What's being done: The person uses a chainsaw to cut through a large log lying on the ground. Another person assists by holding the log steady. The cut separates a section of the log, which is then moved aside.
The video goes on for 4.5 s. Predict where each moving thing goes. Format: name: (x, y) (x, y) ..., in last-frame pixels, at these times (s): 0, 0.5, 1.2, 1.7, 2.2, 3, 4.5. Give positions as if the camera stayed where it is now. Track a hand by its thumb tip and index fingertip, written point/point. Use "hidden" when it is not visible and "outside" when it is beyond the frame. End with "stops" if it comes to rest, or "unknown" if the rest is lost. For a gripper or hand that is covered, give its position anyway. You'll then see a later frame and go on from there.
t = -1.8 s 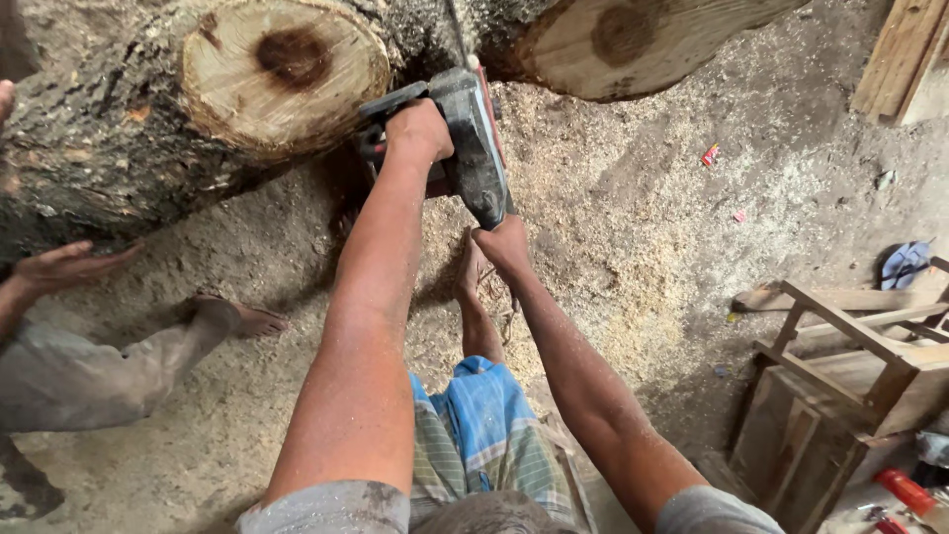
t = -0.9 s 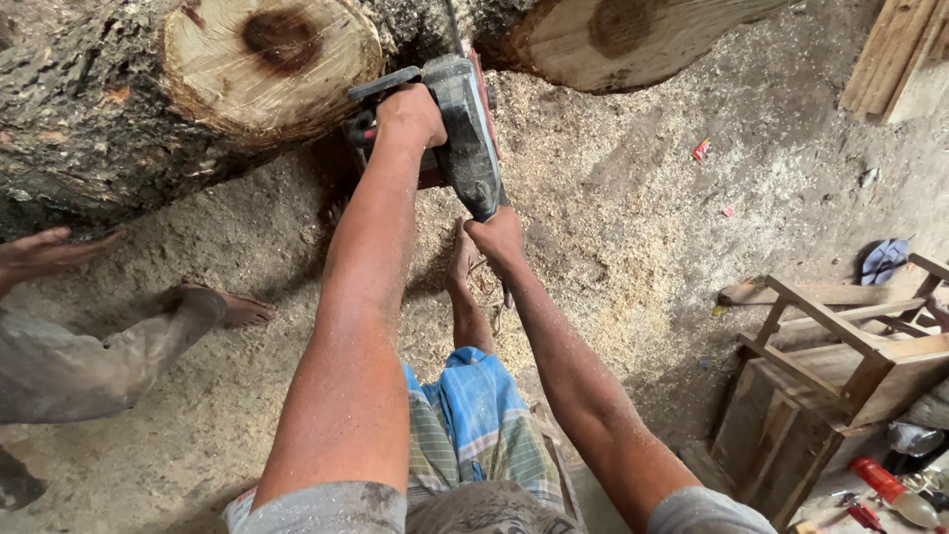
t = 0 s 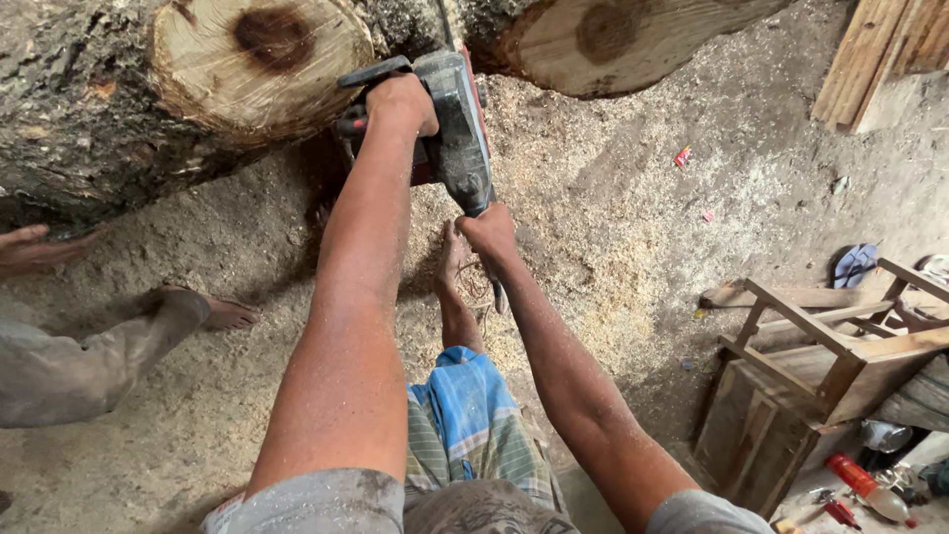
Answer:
gray and red chainsaw: (449, 119) (451, 131) (455, 141) stops
left hand: (419, 130)/(409, 115) (423, 143)/(418, 127) (429, 154)/(415, 129) (434, 155)/(416, 126) (437, 162)/(417, 129) (434, 164)/(416, 133) (430, 154)/(415, 127)

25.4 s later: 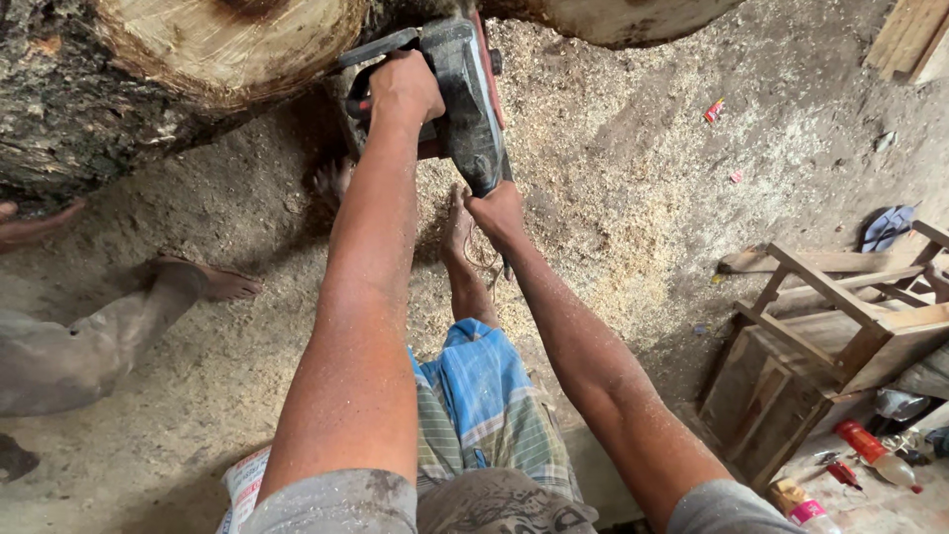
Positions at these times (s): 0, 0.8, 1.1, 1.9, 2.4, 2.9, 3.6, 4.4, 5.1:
left hand: (421, 110)/(417, 93) (421, 118)/(415, 99) (420, 118)/(410, 88) (420, 121)/(413, 100) (416, 119)/(411, 99) (417, 123)/(411, 101) (428, 119)/(417, 97) (429, 122)/(413, 88) (438, 122)/(419, 84)
right hand: (466, 198)/(476, 206) (461, 197)/(468, 199) (462, 198)/(467, 197) (460, 194)/(469, 198) (454, 191)/(467, 197) (458, 197)/(468, 198) (462, 195)/(470, 197) (462, 193)/(469, 191) (466, 190)/(471, 182)

